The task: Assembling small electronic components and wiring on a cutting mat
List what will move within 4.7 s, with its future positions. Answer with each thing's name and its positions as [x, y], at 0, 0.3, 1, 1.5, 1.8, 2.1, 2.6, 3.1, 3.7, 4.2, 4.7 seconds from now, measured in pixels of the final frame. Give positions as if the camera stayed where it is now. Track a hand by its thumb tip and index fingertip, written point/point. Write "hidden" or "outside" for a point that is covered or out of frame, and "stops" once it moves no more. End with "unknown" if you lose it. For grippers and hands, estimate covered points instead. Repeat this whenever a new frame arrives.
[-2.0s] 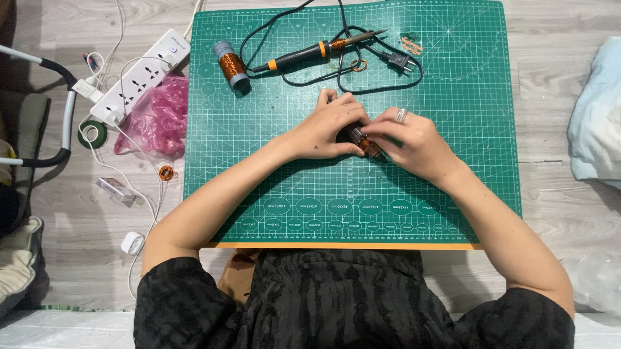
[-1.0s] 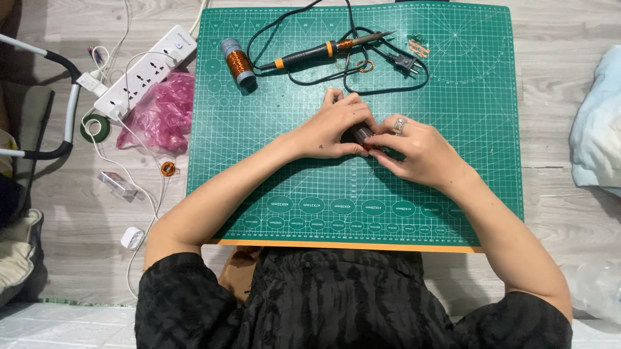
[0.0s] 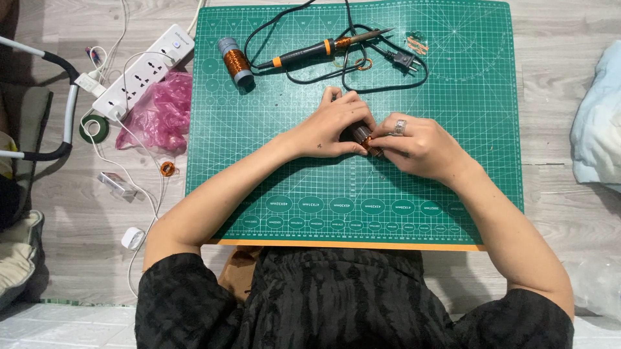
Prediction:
copper-wound motor armature: [359, 133] [359, 132] [358, 133] [358, 134] [359, 134] [360, 135] [359, 135] [354, 121] [359, 120] stops
left hand: [370, 156]/[370, 132] [368, 156]/[370, 132] [367, 156]/[369, 131] [368, 156]/[368, 132] [366, 156]/[368, 131] [368, 158]/[368, 133] [370, 154]/[370, 130] [372, 133]/[371, 110] [369, 129]/[365, 116] [370, 123]/[368, 113] [371, 122]/[372, 117]
right hand: [379, 143]/[376, 147] [374, 150]/[373, 147] [371, 148]/[374, 150] [368, 147]/[367, 144] [366, 146]/[371, 144] [367, 148]/[373, 149] [369, 145]/[376, 146] [373, 127]/[373, 116] [373, 122]/[373, 116] [374, 118]/[376, 113] [375, 124]/[376, 123]

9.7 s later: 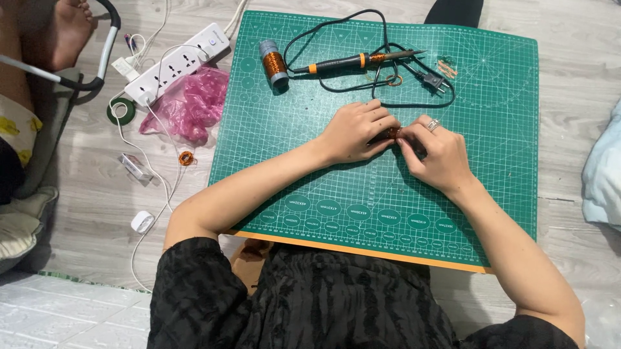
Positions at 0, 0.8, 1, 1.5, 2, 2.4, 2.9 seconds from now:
right hand: [401, 138]/[401, 138] [401, 140]/[401, 138] [400, 140]/[401, 139] [401, 139]/[399, 139] [402, 139]/[400, 137] [413, 133]/[418, 126] [490, 158]/[489, 148]

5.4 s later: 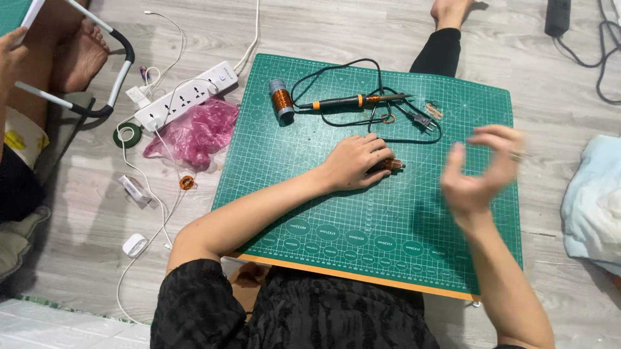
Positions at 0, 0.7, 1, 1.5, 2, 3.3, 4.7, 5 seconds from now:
left hand: [390, 173]/[391, 158] [388, 172]/[389, 158] [387, 173]/[390, 158] [384, 172]/[390, 153] [386, 172]/[390, 154] [384, 179]/[388, 158] [376, 173]/[387, 151] [377, 174]/[392, 153]
right hand: [463, 147]/[472, 144] [394, 169]/[395, 166] [391, 169]/[393, 171] [389, 171]/[390, 172] [390, 176]/[390, 177] [387, 173]/[388, 169] [393, 168]/[390, 165] [389, 171]/[392, 163]

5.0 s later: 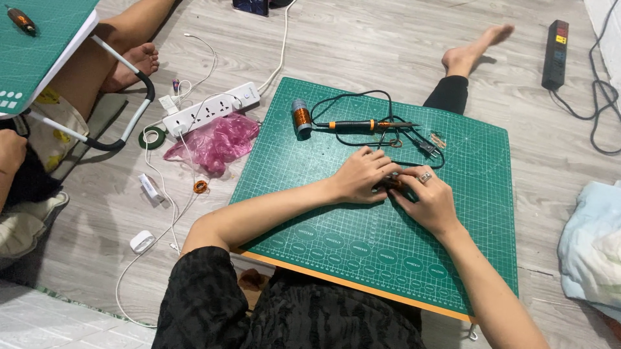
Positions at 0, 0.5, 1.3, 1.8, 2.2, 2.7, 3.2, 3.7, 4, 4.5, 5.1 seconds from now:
copper-wound motor armature: [391, 179] [399, 184] [407, 184] [405, 179] [400, 179] [397, 170] [395, 162] [394, 171] stops
left hand: [383, 190]/[398, 171] [392, 180]/[410, 173] [398, 199]/[404, 203] [399, 177]/[412, 170] [394, 182]/[406, 164] [388, 175]/[402, 160] [391, 172]/[401, 154] [394, 174]/[404, 158] stops
right hand: [394, 189]/[398, 180] [395, 187]/[405, 182] [407, 182]/[403, 165] [408, 176]/[408, 166] [405, 178]/[406, 173] [403, 174]/[406, 166] [407, 176]/[433, 145] [399, 177]/[404, 164] [400, 175]/[403, 167] [404, 172]/[404, 165] [406, 170]/[405, 165]

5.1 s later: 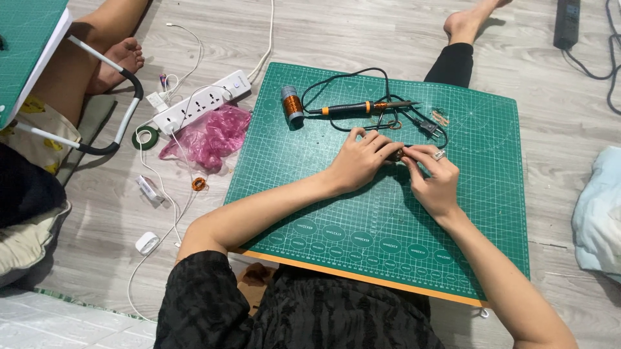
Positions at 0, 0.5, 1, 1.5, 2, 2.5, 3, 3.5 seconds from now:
right hand: [404, 155]/[403, 150] [400, 162]/[405, 146] [402, 161]/[405, 154] [404, 163]/[402, 159] [407, 165]/[403, 162] [420, 156]/[421, 150] [414, 155]/[418, 145] [405, 160]/[407, 151]

